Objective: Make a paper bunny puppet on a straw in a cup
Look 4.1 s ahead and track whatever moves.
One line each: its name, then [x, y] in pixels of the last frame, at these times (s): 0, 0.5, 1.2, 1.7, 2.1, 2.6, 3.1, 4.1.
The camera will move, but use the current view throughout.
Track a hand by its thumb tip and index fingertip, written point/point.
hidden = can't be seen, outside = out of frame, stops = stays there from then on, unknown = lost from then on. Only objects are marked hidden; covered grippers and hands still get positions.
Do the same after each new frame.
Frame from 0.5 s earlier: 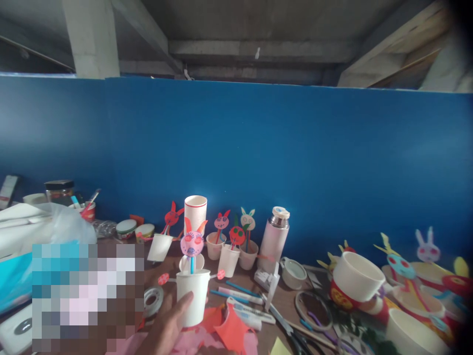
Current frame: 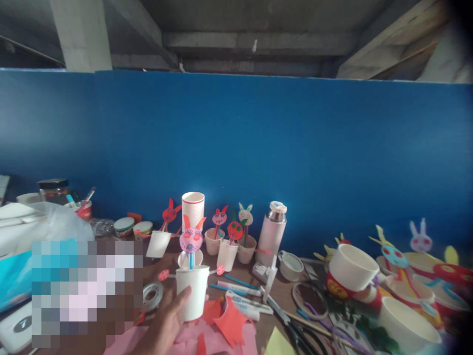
paper cup with pink bunny puppet on blue straw: [192, 291] [196, 291] [199, 293] [201, 296] [203, 298] [205, 300] [209, 304] [217, 297]
white marker with purple tip: hidden [212, 313] outside hidden hidden hidden hidden hidden
left hand: [192, 286]/[189, 273] [194, 291]/[195, 287] [195, 291]/[200, 287] [198, 293]/[200, 286] [199, 297]/[202, 285] [202, 302]/[208, 287] [206, 307]/[214, 288] [206, 306]/[214, 287]

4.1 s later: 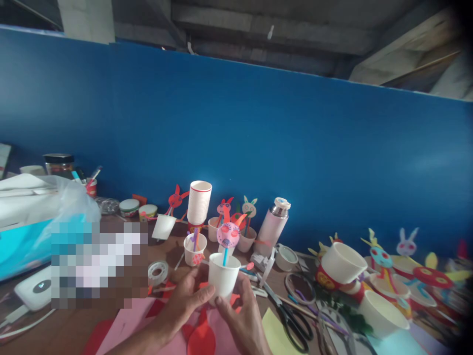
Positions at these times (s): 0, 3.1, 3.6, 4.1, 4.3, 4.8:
paper cup with pink bunny puppet on blue straw: [223, 277] [171, 242] [174, 242] [175, 239] stops
paper cup with purple and orange straws: [194, 249] [194, 249] [209, 260] [211, 263] stops
left hand: [215, 283]/[221, 268] [175, 243]/[171, 244] [175, 242]/[172, 239] [177, 245]/[173, 235] stops
right hand: [218, 294]/[226, 275] [195, 268]/[189, 258] [216, 279]/[207, 274] [216, 288]/[207, 279] stops

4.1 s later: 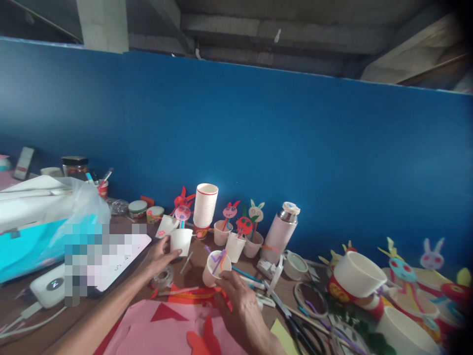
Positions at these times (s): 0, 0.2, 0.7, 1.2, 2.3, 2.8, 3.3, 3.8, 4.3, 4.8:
paper cup with purple and orange straws: [217, 268] [217, 268] [218, 268] [217, 271] [207, 262] stops
red paper bunny head cutout: [205, 344] [205, 344] [205, 344] [205, 344] [205, 344] [205, 344] outside [217, 320] [205, 319] [205, 323]
left hand: [183, 248]/[179, 237] [184, 245]/[179, 235] [184, 245]/[178, 236] [183, 251]/[181, 254] [208, 269]/[209, 263] [200, 269]/[204, 259] [187, 271]/[193, 252] [209, 307]/[209, 305] [202, 310]/[194, 324] [201, 311]/[192, 330]
right hand: [221, 294]/[213, 284] [221, 295]/[213, 285] [221, 297]/[212, 284] [222, 294]/[214, 285] [230, 281]/[224, 280] [220, 349]/[219, 341] outside/[218, 350] [228, 315]/[231, 327] outside outside

